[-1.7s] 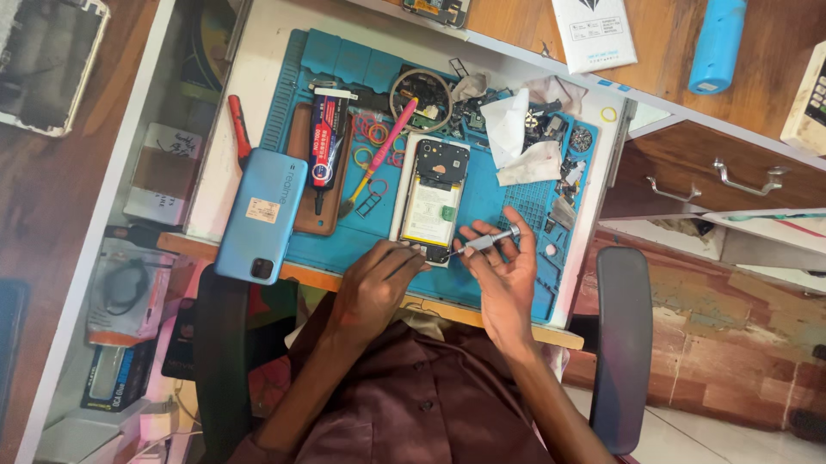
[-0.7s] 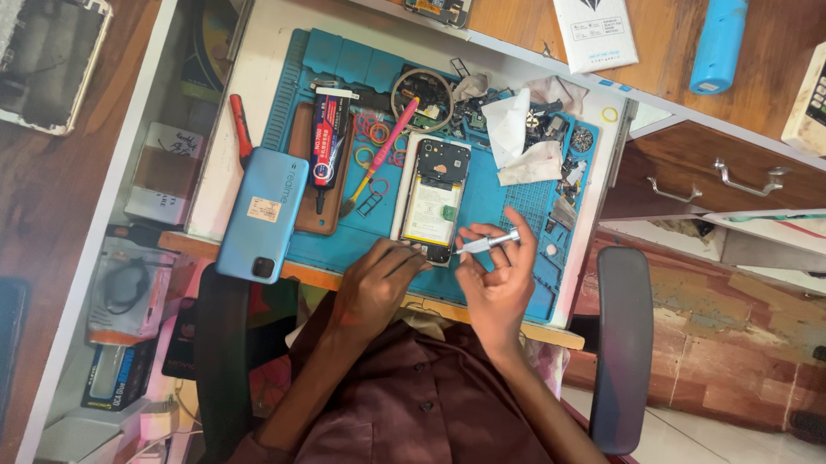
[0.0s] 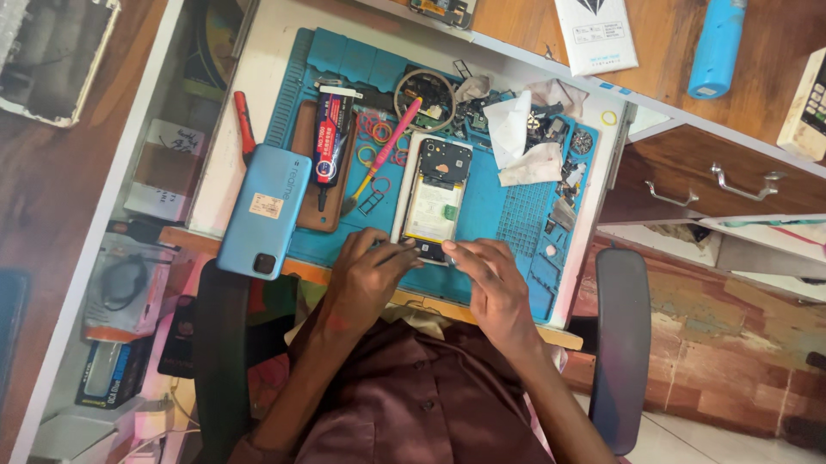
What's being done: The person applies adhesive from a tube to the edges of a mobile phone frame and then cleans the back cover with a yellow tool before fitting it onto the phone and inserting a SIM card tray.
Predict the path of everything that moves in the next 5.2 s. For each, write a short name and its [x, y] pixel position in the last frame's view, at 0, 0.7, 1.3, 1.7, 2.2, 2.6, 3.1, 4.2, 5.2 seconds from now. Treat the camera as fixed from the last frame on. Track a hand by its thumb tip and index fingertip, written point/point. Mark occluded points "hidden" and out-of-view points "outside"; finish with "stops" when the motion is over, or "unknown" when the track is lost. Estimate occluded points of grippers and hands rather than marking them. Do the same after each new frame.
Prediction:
silver precision screwdriver: [453, 255] [452, 258] [454, 246] [454, 243] [464, 231] [441, 225] [435, 224] [384, 240] [383, 238]
left hand: [412, 267]/[418, 255] [414, 264]/[415, 256] [414, 263]/[415, 255] [413, 262]/[412, 253] [407, 258]/[401, 246] [393, 263]/[392, 250] [397, 261]/[392, 247] [384, 260]/[388, 252] [393, 262]/[389, 252]
right hand: [471, 265]/[450, 241] [463, 257]/[449, 234] [444, 254]/[483, 208] [444, 253]/[484, 205] [447, 239]/[500, 194] [428, 234]/[471, 187] [420, 235]/[461, 187] [399, 248]/[379, 222] [418, 245]/[378, 224]

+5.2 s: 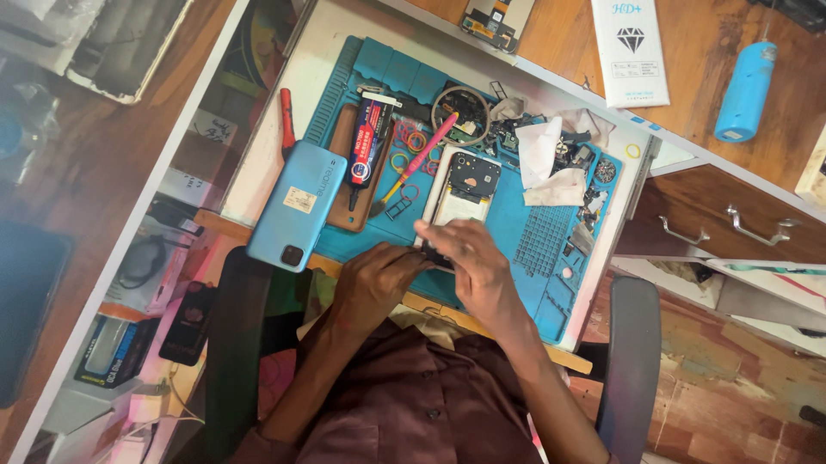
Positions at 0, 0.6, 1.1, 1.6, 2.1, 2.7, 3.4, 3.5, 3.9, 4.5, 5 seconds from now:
silver precision screwdriver: [423, 241] [418, 245] [463, 239] [462, 244] [495, 248] [496, 251] [494, 251] [491, 255] [471, 265] stops
right hand: [453, 253]/[424, 226] [438, 250]/[411, 223] [458, 246]/[489, 200] [455, 251]/[487, 207] [494, 250]/[528, 215] [492, 253]/[526, 216] [487, 253]/[521, 216] [482, 256]/[511, 222] [482, 276]/[476, 239] [483, 276]/[474, 248] [482, 271]/[475, 247]

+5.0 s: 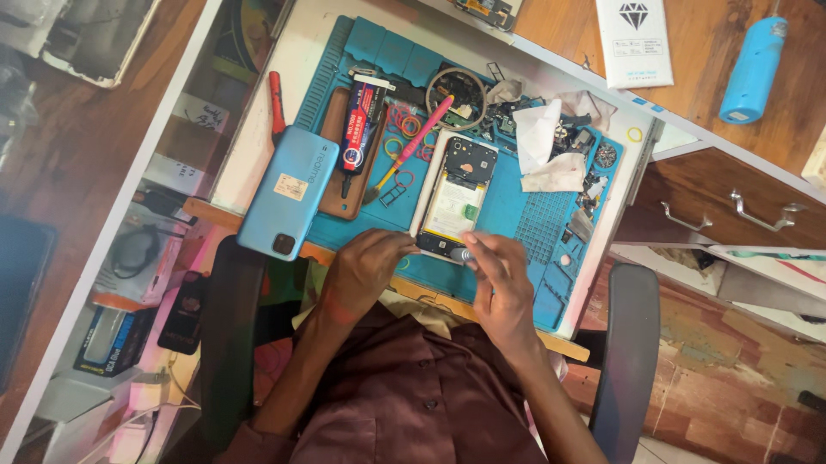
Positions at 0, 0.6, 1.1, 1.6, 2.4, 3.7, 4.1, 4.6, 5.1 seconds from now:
silver precision screwdriver: [462, 255] [452, 259] [464, 241] [452, 240] [453, 231] [444, 234] [446, 234] [421, 237] [418, 238]
right hand: [477, 261]/[469, 236] [460, 260]/[459, 243] [454, 249]/[497, 204] [441, 248]/[481, 202] [445, 239]/[482, 192] [444, 242]/[465, 200] [446, 240]/[467, 196] [434, 252]/[424, 220] [438, 252]/[410, 226]

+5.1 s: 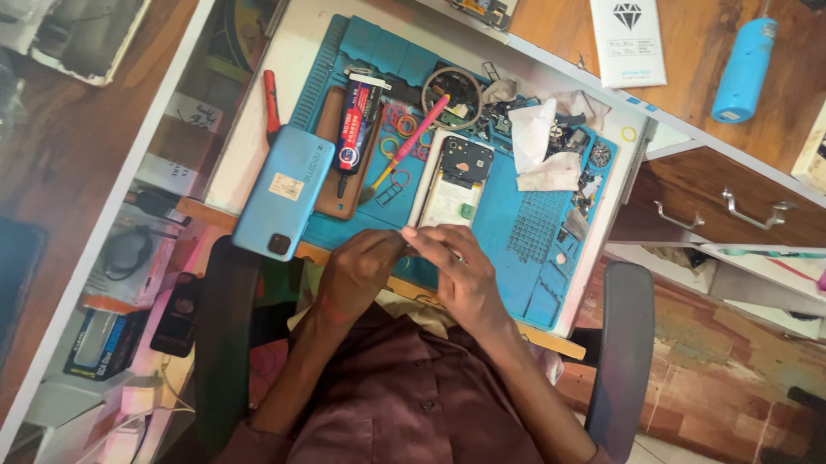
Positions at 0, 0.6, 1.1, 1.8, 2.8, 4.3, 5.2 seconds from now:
silver precision screwdriver: [416, 237] [413, 238] [413, 240] [459, 226] [483, 223] [446, 236] [446, 239]
left hand: [397, 247]/[402, 241] [402, 248]/[399, 241] [405, 250]/[404, 246] [412, 252]/[404, 245] [407, 249]/[405, 242] [403, 253]/[414, 248] [427, 246]/[421, 241]
right hand: [435, 251]/[408, 226] [438, 244]/[415, 217] [442, 247]/[414, 225] [451, 234]/[488, 186] [475, 226]/[520, 188] [461, 243]/[444, 217] [465, 246]/[446, 214]

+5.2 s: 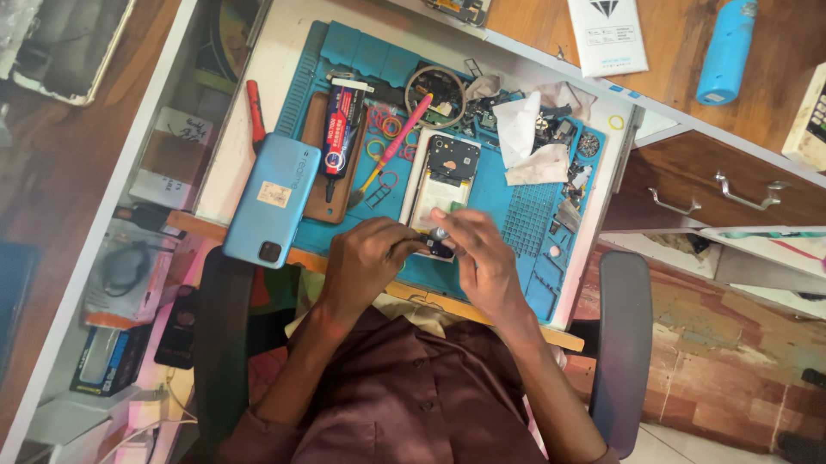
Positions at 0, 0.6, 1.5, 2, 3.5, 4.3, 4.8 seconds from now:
silver precision screwdriver: [439, 235] [425, 228] [457, 212] [476, 204] [466, 217] [438, 225] [438, 234]
left hand: [420, 242]/[413, 238] [411, 234]/[412, 227] [419, 236]/[416, 231] [421, 233]/[419, 223] [420, 236]/[420, 205] [420, 229]/[420, 202] [416, 224]/[416, 206]
right hand: [459, 241]/[436, 210] [450, 245]/[425, 219] [447, 227]/[477, 187] [467, 223]/[513, 184] [464, 238]/[486, 205] [446, 247]/[438, 220] [439, 256]/[438, 221]

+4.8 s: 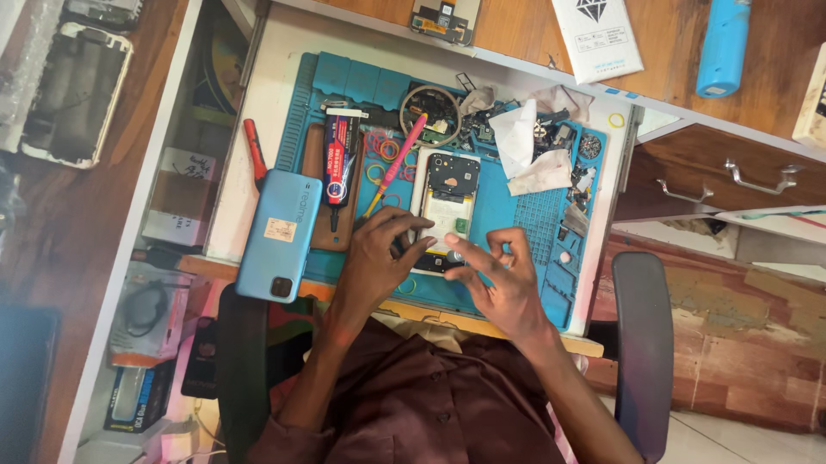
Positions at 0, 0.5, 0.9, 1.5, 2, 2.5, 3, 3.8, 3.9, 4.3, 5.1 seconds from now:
silver precision screwdriver: [456, 256] [460, 251] [464, 246] [473, 237] [534, 220] [542, 209] [549, 218] stops
blue phone back cover: [280, 236] [280, 236] [280, 236] [280, 236] [288, 229] [309, 232] [450, 242] [380, 305] [400, 304] [363, 328] [326, 224]
pink and yellow toothbrush: [392, 171] [392, 171] [392, 171] [392, 171] [392, 171] [392, 171] [392, 171] [392, 171] [392, 171] [392, 183] [470, 244]
left hand: [431, 241]/[429, 223] [431, 237]/[428, 220] [431, 235]/[428, 220] [371, 231]/[362, 207] [317, 258]/[265, 194] [298, 244]/[322, 207] [397, 234]/[464, 208] [385, 350]/[392, 227] [402, 413]/[414, 234] [354, 377]/[402, 242] [366, 237]/[388, 187]
right hand: [457, 268]/[453, 235] [468, 260]/[437, 247] [461, 265]/[438, 252] [464, 252]/[477, 223] [511, 225]/[530, 196] [533, 226]/[540, 194] [539, 224]/[554, 189] [469, 171]/[473, 148] [437, 176]/[439, 149] [417, 173]/[396, 171] [472, 260]/[461, 211]

